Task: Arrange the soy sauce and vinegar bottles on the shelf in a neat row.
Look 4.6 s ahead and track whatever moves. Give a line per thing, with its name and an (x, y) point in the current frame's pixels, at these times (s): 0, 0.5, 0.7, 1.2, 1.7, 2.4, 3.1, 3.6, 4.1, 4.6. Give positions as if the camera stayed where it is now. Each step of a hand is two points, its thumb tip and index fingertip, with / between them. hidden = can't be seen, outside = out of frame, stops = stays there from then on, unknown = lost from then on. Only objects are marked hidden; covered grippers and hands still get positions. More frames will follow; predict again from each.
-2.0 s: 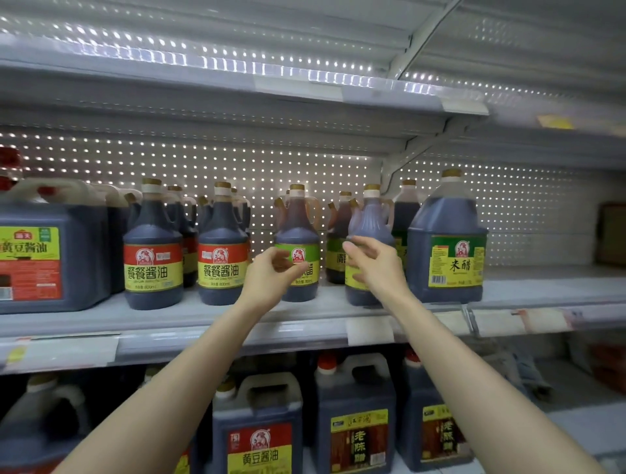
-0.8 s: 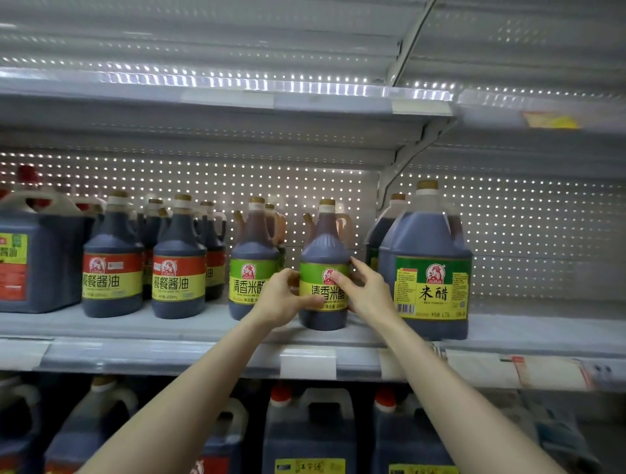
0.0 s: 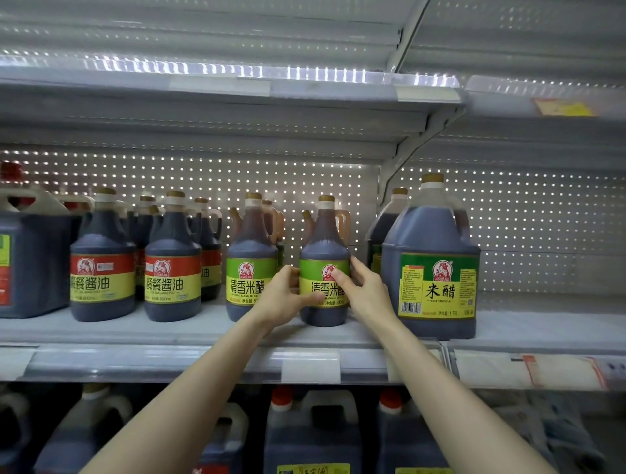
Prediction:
left hand: (325, 296)/(308, 274) (328, 295)/(307, 272) (324, 299)/(305, 275) (325, 299)/(307, 274) (322, 298)/(309, 275) (322, 298)/(309, 274) (350, 273)/(327, 248) (428, 295)/(381, 260) (428, 299)/(397, 259) (425, 299)/(399, 264)
right hand: (332, 267)/(335, 251) (335, 268)/(336, 254) (337, 267)/(341, 256) (337, 267)/(340, 257) (339, 266)/(342, 256) (336, 268)/(341, 257) (374, 250)/(379, 238) (475, 268)/(480, 254) (451, 276)/(448, 260) (450, 276)/(448, 265)

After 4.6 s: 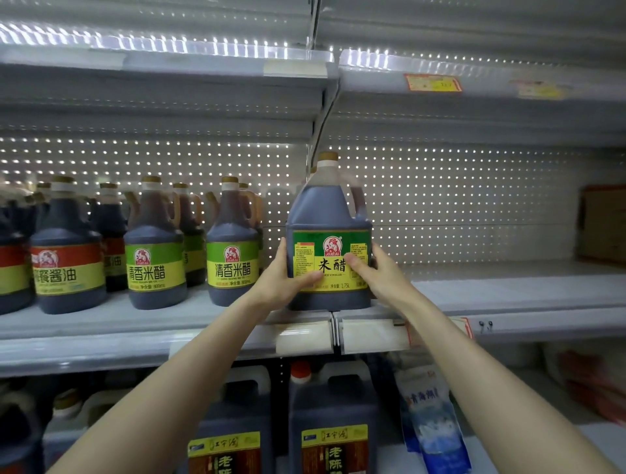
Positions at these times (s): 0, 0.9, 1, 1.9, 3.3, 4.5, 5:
large rice vinegar jug with green and yellow label: (330, 237) (329, 236) (329, 236) (328, 236) (332, 234) outside hidden

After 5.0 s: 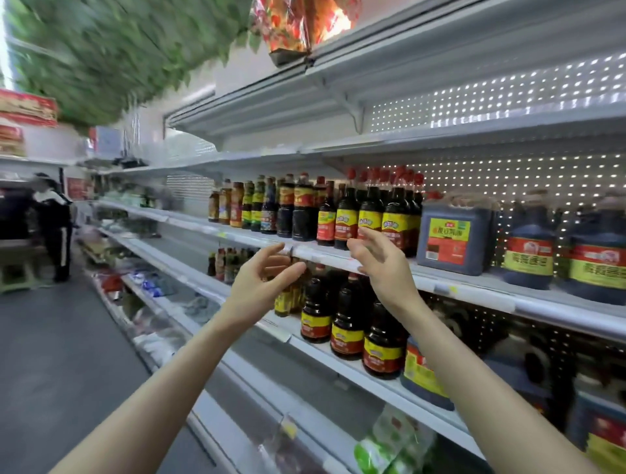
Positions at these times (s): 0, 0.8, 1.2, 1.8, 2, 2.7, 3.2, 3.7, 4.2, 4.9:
left hand: (301, 261)/(288, 238) (279, 259)/(279, 250) (285, 292)/(287, 286) (300, 313)/(306, 303) (304, 315)/(308, 307) (304, 315)/(311, 309) (304, 322)/(311, 311) stops
right hand: (349, 237)/(357, 222) (301, 253)/(308, 248) (301, 289)/(312, 288) (308, 305)/(326, 303) (310, 308)/(327, 306) (311, 313)/(324, 310) stops

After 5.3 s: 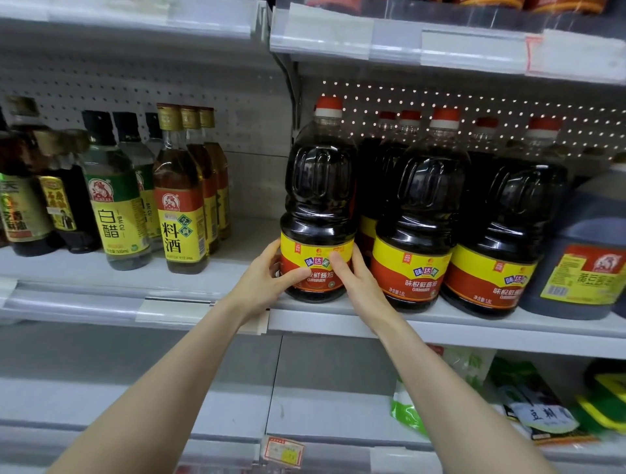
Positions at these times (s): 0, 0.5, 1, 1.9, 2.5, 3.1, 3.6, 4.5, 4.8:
left hand: (310, 269)/(300, 238) (312, 264)/(296, 238) (387, 277)/(354, 258) (417, 276)/(390, 242) (405, 277)/(389, 247) (402, 276)/(389, 245) (401, 278)/(385, 245) stops
right hand: (327, 249)/(336, 228) (332, 252)/(336, 232) (446, 275)/(437, 263) (436, 259)/(436, 236) (435, 258)/(435, 235) stops

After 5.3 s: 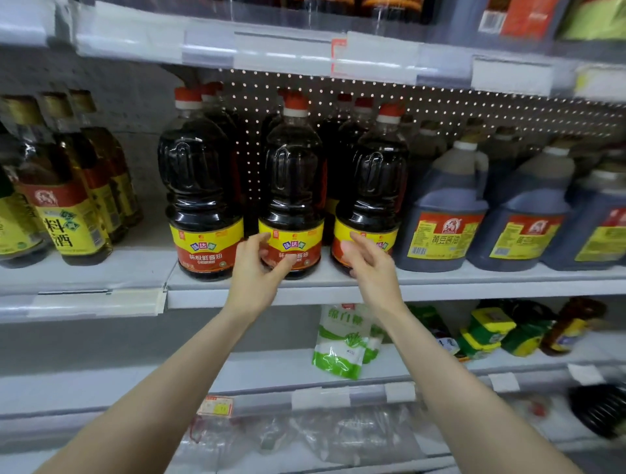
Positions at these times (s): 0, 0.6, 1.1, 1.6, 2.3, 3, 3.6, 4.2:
left hand: (293, 252)/(272, 230) (372, 263)/(336, 235) (371, 259)/(341, 232) (371, 260)/(344, 232) (362, 256)/(348, 227) (364, 256)/(345, 229) (365, 256)/(340, 231) (430, 251)/(406, 238)
right hand: (341, 243)/(347, 229) (394, 246)/(400, 230) (385, 234)/(384, 215) (386, 234)/(386, 215) (382, 235)/(386, 215) (382, 237)/(382, 218) (380, 240)/(381, 221) (484, 242)/(481, 230)

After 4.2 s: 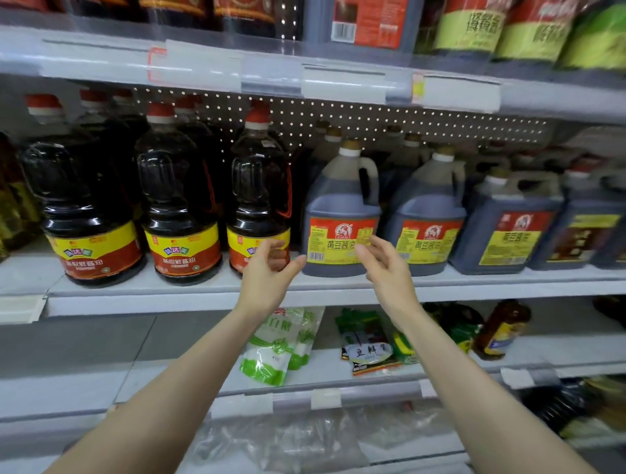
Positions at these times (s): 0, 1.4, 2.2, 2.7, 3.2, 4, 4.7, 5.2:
soy sauce jug with gold cap and side handle: (427, 215) (427, 215) (427, 215) (427, 215) (427, 215) (427, 215) (421, 210) (416, 207)
left hand: (304, 254)/(287, 242) (333, 244)/(318, 227) (332, 242)/(316, 225) (332, 242)/(314, 224) (332, 243)/(316, 226) (394, 245)/(365, 229) (422, 248)/(396, 231) (414, 246)/(390, 233)
right hand: (355, 245)/(364, 234) (355, 234)/(361, 222) (353, 232)/(359, 223) (351, 232)/(357, 223) (353, 233)/(358, 224) (442, 244)/(444, 237) (440, 238)/(438, 229) (438, 238)/(434, 228)

